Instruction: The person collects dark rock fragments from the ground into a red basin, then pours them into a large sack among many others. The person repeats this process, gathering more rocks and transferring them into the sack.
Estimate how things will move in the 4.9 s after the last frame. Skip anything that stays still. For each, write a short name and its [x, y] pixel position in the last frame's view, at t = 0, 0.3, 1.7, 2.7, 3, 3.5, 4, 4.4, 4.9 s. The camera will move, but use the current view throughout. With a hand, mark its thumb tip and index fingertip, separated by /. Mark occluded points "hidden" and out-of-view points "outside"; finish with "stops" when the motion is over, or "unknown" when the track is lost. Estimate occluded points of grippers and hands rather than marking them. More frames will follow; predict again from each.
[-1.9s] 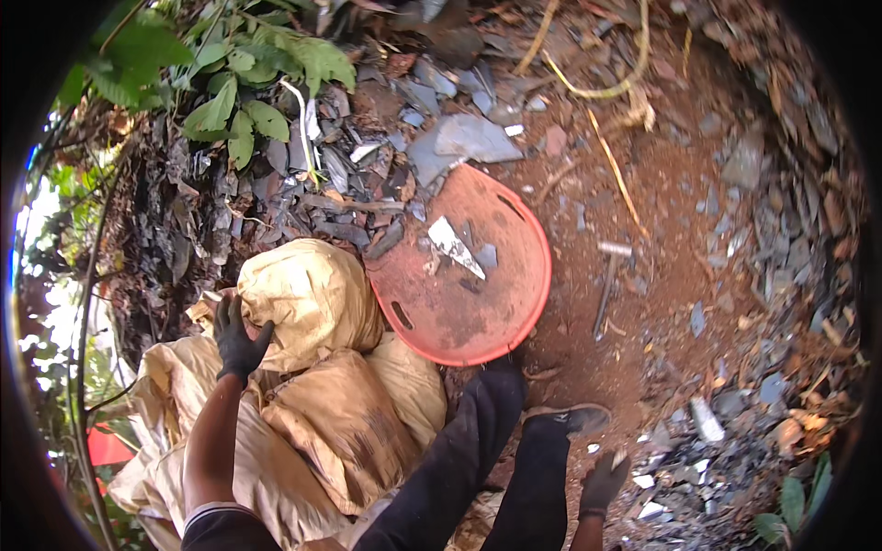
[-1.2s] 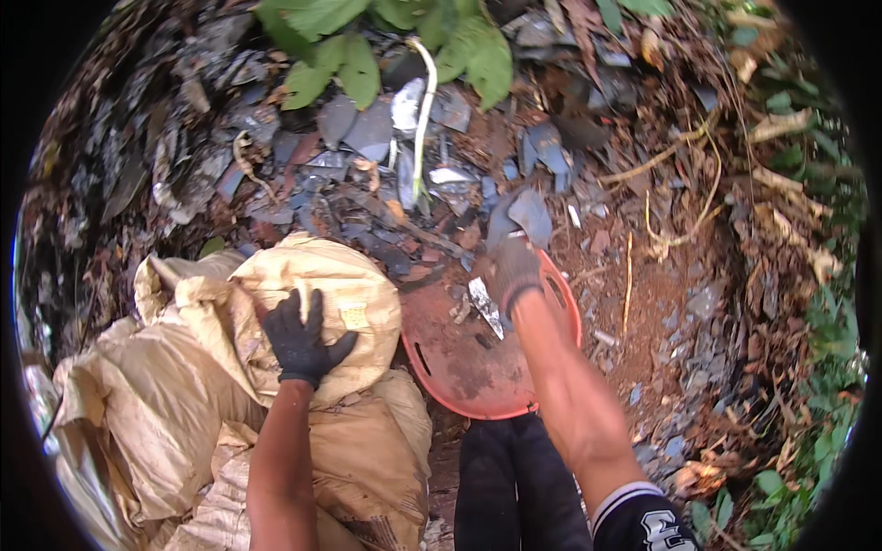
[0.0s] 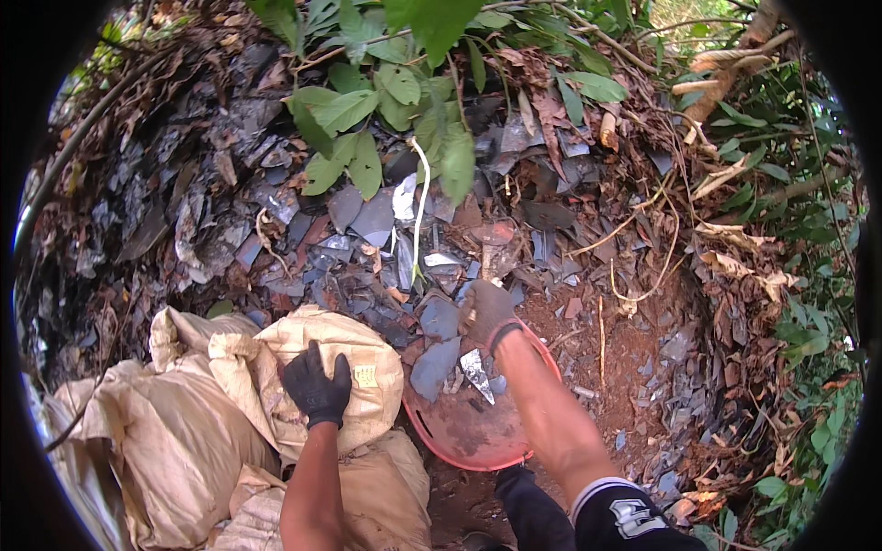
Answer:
T-shaped metal hand rake: [485, 259] [472, 271] [442, 244] [410, 288] [463, 304] [410, 242] [415, 281] [463, 344] [425, 276]
left hand: [338, 358]/[312, 343] [321, 365]/[296, 350] [339, 347]/[312, 332] [319, 360]/[293, 349] [343, 356]/[316, 339] stops
right hand: [470, 286]/[468, 289] [451, 297]/[451, 300] [439, 278]/[451, 273] [430, 315]/[436, 298] [487, 367]/[494, 355] [430, 291]/[443, 280] [456, 333]/[461, 323] [501, 399]/[507, 380] [462, 325]/[470, 314]

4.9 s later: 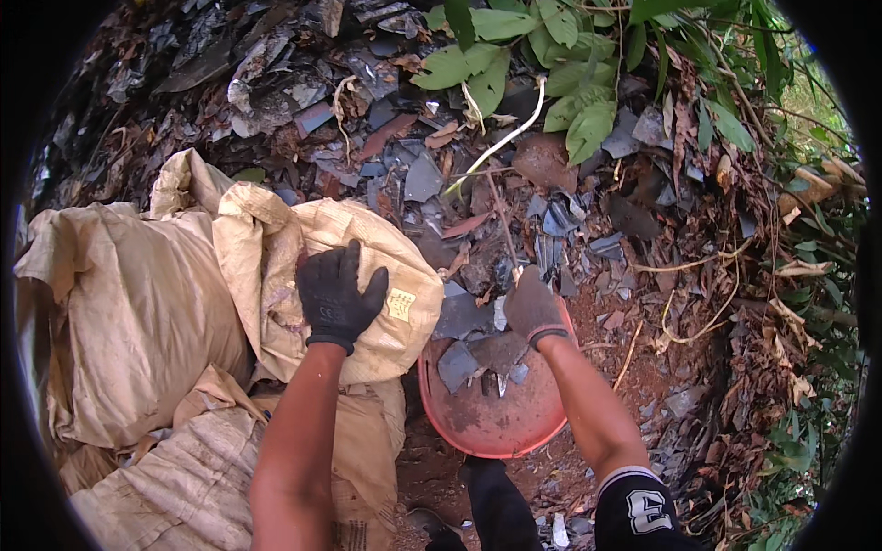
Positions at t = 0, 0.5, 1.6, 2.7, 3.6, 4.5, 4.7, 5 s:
T-shaped metal hand rake: [503, 220] [523, 341] [529, 324] [547, 245] [541, 337] [502, 263] [513, 308] [540, 256]
right hand: [520, 288]/[532, 280] [531, 400]/[543, 392] [524, 387]/[538, 376] [552, 324]/[562, 313] [554, 401]/[566, 389] [519, 334]/[531, 328] [524, 377]/[536, 368] [550, 334]/[561, 321]

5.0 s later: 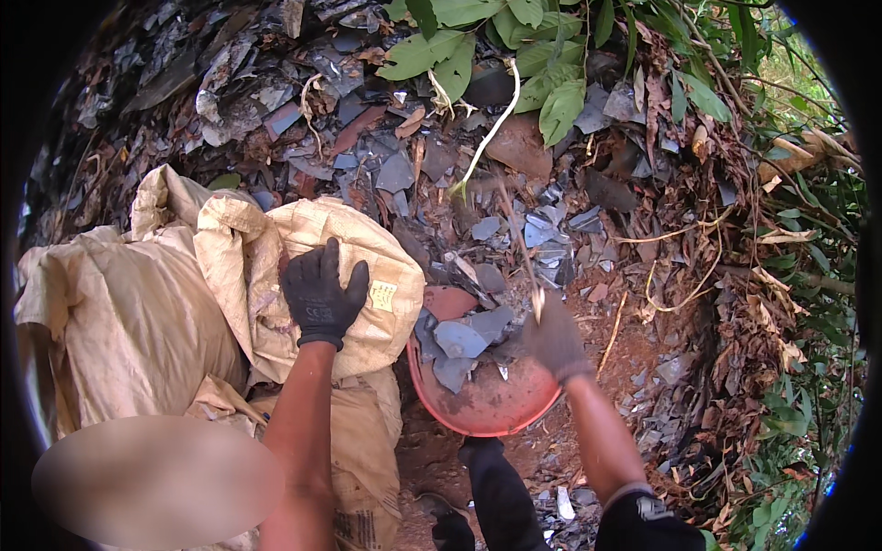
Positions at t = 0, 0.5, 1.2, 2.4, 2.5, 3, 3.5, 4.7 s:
T-shaped metal hand rake: [518, 237] [486, 229] [514, 266] [524, 238] [518, 263] [535, 379] [558, 283] [483, 238]
right hand: [533, 312]/[543, 299] [492, 291]/[506, 281] [518, 337]/[528, 330] [527, 300]/[539, 295] [519, 324]/[531, 316] [527, 429]/[538, 426] [508, 320]/[511, 313] [479, 299]/[491, 290]

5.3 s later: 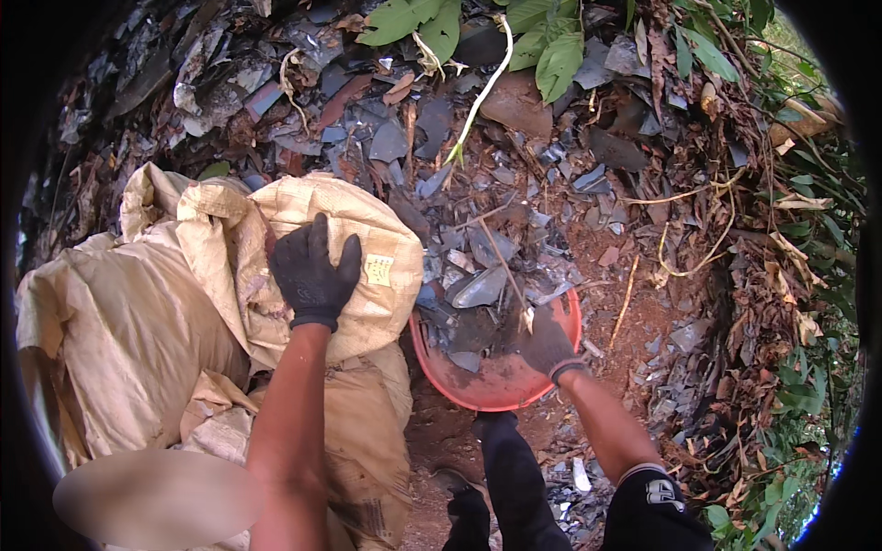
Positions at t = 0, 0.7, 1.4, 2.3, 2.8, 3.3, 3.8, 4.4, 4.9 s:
T-shaped metal hand rake: [504, 266] [604, 304] [528, 271] [556, 262] [576, 236] [505, 194] [505, 217] [510, 317] [535, 355]
right hand: [522, 330]/[532, 314] [565, 358]/[570, 360] [511, 333]/[521, 323] [531, 317]/[538, 311] [517, 241]/[518, 251] [508, 265]/[523, 262] [508, 281]/[520, 279] [517, 384]/[526, 373] [525, 418]/[537, 410]

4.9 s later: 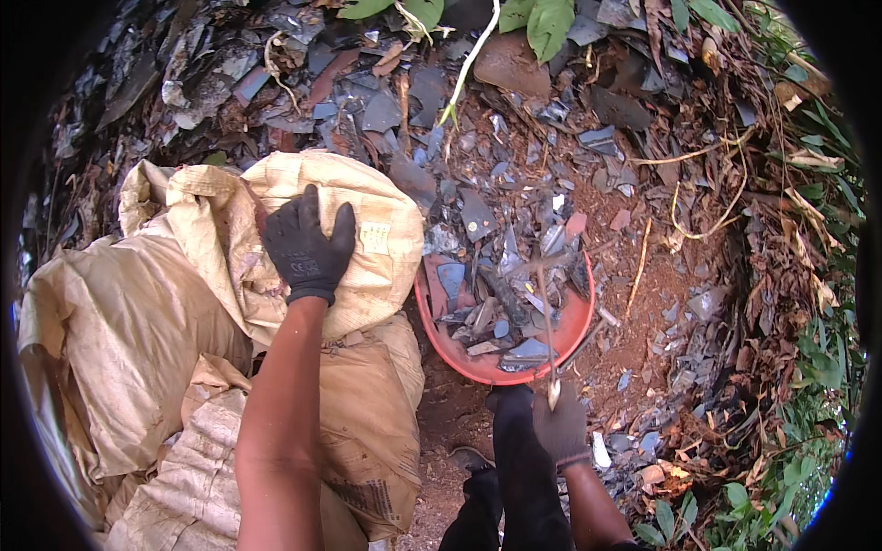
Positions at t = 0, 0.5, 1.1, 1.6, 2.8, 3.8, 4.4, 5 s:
T-shaped metal hand rake: [547, 324] [383, 134] [451, 154] [541, 239] [537, 332] [476, 203] [528, 317] [517, 205]
right hand: [540, 391]/[552, 382] [460, 164]/[458, 153] [457, 214]/[468, 201] [558, 312]/[566, 298] [559, 392]/[567, 369] [503, 281]/[509, 265] [565, 384]/[571, 367] [542, 263]/[546, 251]

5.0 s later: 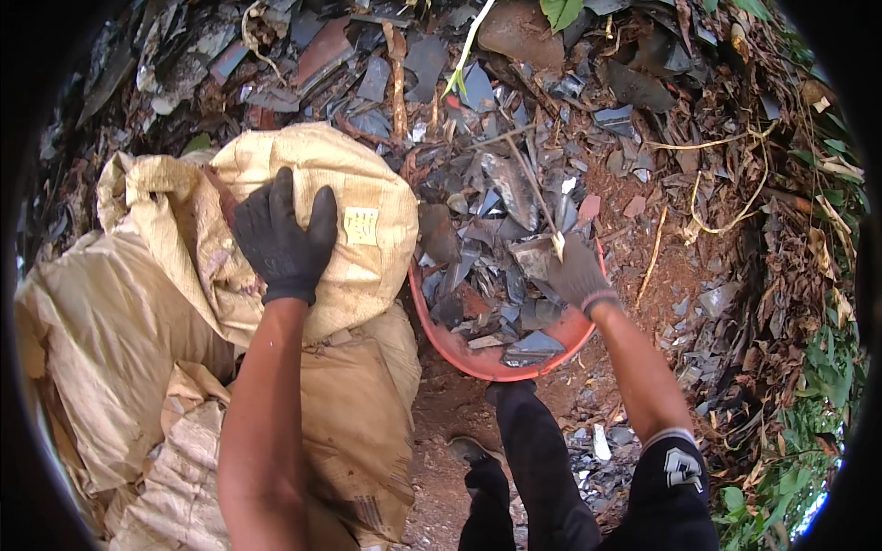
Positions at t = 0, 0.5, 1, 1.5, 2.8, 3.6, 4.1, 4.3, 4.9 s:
red plastic scoop basin: [506, 296] [506, 296] [506, 296] [506, 296] [497, 299] [505, 289] [516, 297] [534, 283] [582, 420]
T-shaped metal hand rake: [532, 186] [545, 341] [589, 309] [656, 343] hidden hidden hidden hidden hidden
load of dark rock fragments: [496, 269] [496, 269] [496, 269] [496, 269] [502, 273] [506, 265] [521, 286] [545, 284] [582, 448]
left hand: [321, 190]/[290, 167] [324, 185]/[291, 163] [321, 186]/[289, 164] [309, 196]/[281, 172] [390, 262]/[397, 254] [427, 264]/[438, 261] [445, 310]/[448, 321] [453, 295]/[458, 310] [532, 491]/[517, 486]
right hand: [557, 252]/[562, 238] [556, 410]/[566, 402] [561, 389]/[571, 381] [620, 392]/[628, 392] [588, 244]/[578, 255] [589, 236]/[577, 247] [610, 271]/[588, 277] [626, 256]/[608, 260] [706, 334]/[707, 301]

